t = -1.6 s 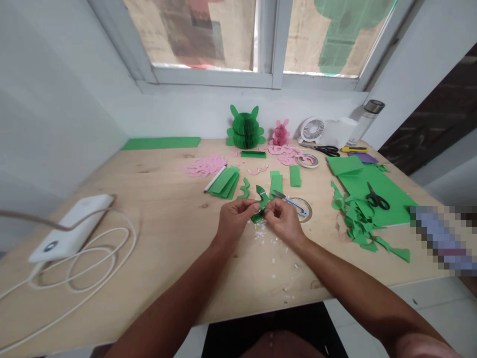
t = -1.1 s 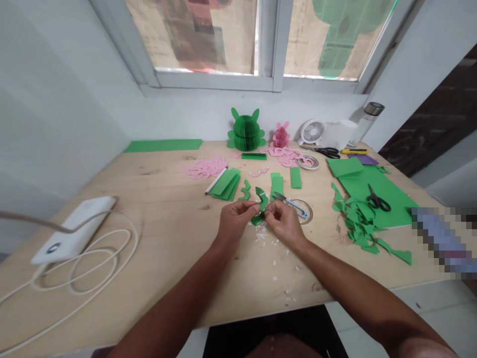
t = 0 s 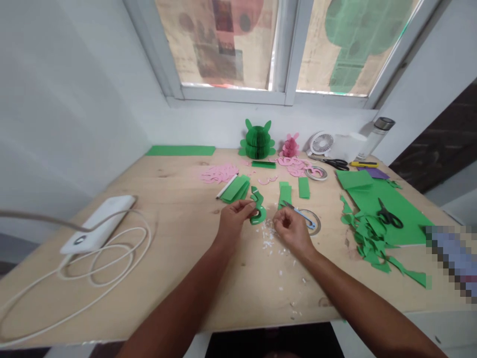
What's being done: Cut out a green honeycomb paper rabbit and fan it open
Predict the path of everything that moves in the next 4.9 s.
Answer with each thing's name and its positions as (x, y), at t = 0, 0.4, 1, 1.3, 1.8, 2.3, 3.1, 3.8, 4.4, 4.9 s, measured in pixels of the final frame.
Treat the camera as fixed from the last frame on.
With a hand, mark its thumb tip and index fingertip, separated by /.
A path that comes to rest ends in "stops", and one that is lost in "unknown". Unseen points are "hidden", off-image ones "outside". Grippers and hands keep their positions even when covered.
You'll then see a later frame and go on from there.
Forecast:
green honeycomb paper rabbit cutout: (258, 208) (267, 215) (262, 219) (262, 219) (262, 220) (264, 219) (269, 218) (268, 220) (268, 224) (268, 225)
left hand: (258, 205)/(255, 206) (268, 213)/(266, 214) (265, 209)/(261, 211) (262, 209)/(257, 210) (262, 209)/(258, 210) (267, 215)/(266, 214) (267, 220)/(271, 217) (268, 220)/(272, 221) stops
right hand: (276, 221)/(277, 224) (272, 219)/(273, 223) (267, 223)/(269, 228) (267, 222)/(265, 224) (266, 224)/(269, 218) (276, 218)/(274, 222) (272, 218)/(277, 226) stops

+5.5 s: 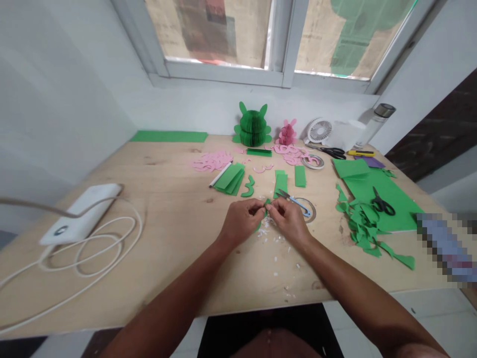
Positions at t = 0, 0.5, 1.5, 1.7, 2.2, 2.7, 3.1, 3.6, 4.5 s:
left hand: (263, 210)/(269, 212) (263, 211)/(266, 215) (263, 213)/(266, 217) (265, 209)/(266, 210) (262, 206)/(262, 205) (265, 207)/(267, 199) (265, 206)/(263, 203) (264, 205)/(255, 204) (256, 201)/(254, 199)
right hand: (268, 207)/(274, 216) (269, 207)/(272, 218) (270, 207)/(268, 211) (273, 203)/(271, 206) (265, 209)/(265, 208) (265, 207)/(265, 207) (266, 208)/(262, 207) (270, 205)/(268, 203) (274, 204)/(271, 207)

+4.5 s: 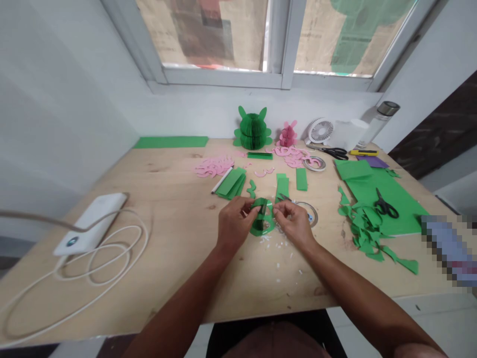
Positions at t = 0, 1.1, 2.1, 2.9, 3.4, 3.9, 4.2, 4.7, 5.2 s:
green honeycomb paper rabbit cutout: (262, 217) (268, 220) (274, 223) (272, 227) (273, 227) (275, 225) (274, 226) (271, 227) (276, 224)
left hand: (257, 209)/(256, 206) (262, 211)/(261, 203) (262, 211)/(265, 206) (263, 212)/(266, 210) (262, 212)/(267, 208) (263, 213)/(268, 206) (263, 212)/(264, 212) (264, 213)/(263, 217) (265, 213)/(267, 213)
right hand: (275, 212)/(273, 214) (275, 211)/(274, 215) (273, 208)/(276, 211) (269, 211)/(271, 216) (269, 211)/(271, 214) (272, 209)/(273, 212) (270, 211)/(271, 213) (266, 216)/(266, 216) (271, 211)/(271, 212)

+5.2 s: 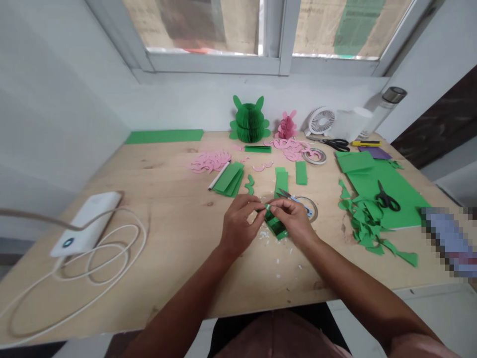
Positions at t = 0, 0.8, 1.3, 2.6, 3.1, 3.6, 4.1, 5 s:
green honeycomb paper rabbit cutout: (275, 222) (271, 224) (272, 224) (273, 221) (271, 216) (272, 214) stops
left hand: (264, 211)/(266, 210) (263, 210)/(265, 209) (263, 210)/(265, 210) (261, 209)/(262, 210) (246, 197)/(249, 199) (254, 204)/(257, 203) (250, 199)/(254, 205) (264, 209)/(263, 205)
right hand: (269, 208)/(269, 209) (269, 211)/(263, 212) (269, 211)/(263, 212) (269, 208)/(269, 209) (274, 203)/(275, 203) (278, 200)/(278, 201) stops

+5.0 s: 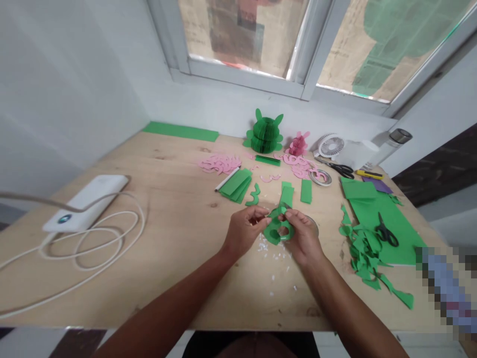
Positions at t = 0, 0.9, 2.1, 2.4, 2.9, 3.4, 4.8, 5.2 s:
left hand: (270, 221)/(268, 217) (270, 222)/(269, 213) (267, 221)/(264, 226) (266, 222)/(263, 226) (267, 222)/(264, 226) (268, 221)/(266, 226) (271, 221)/(269, 226) (271, 222)/(270, 225)
right hand: (285, 213)/(286, 214) (280, 219)/(278, 219) (278, 223)/(271, 221) stops

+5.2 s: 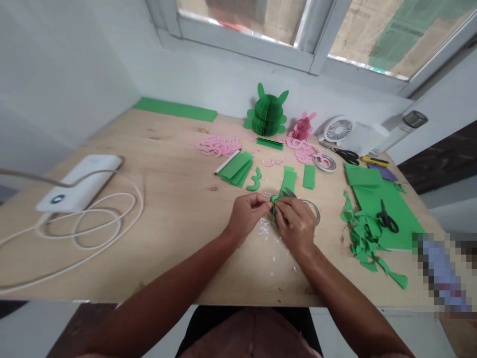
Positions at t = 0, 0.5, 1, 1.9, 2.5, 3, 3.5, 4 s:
green honeycomb paper rabbit cutout: (276, 211) (275, 209) (273, 208) (274, 202) (276, 221) (273, 226) stops
left hand: (273, 206)/(272, 210) (273, 203)/(271, 208) (273, 202)/(265, 203) (260, 194)/(253, 193) (269, 206)/(266, 205) (269, 208)/(269, 208) (271, 207)/(270, 205) (270, 201)/(269, 201)
right hand: (278, 207)/(272, 206) (277, 208)/(273, 207) (273, 208)/(270, 208) (295, 198)/(292, 187) (282, 201)/(272, 197) (274, 213)/(269, 203) (275, 209)/(271, 205) (277, 206)/(274, 203)

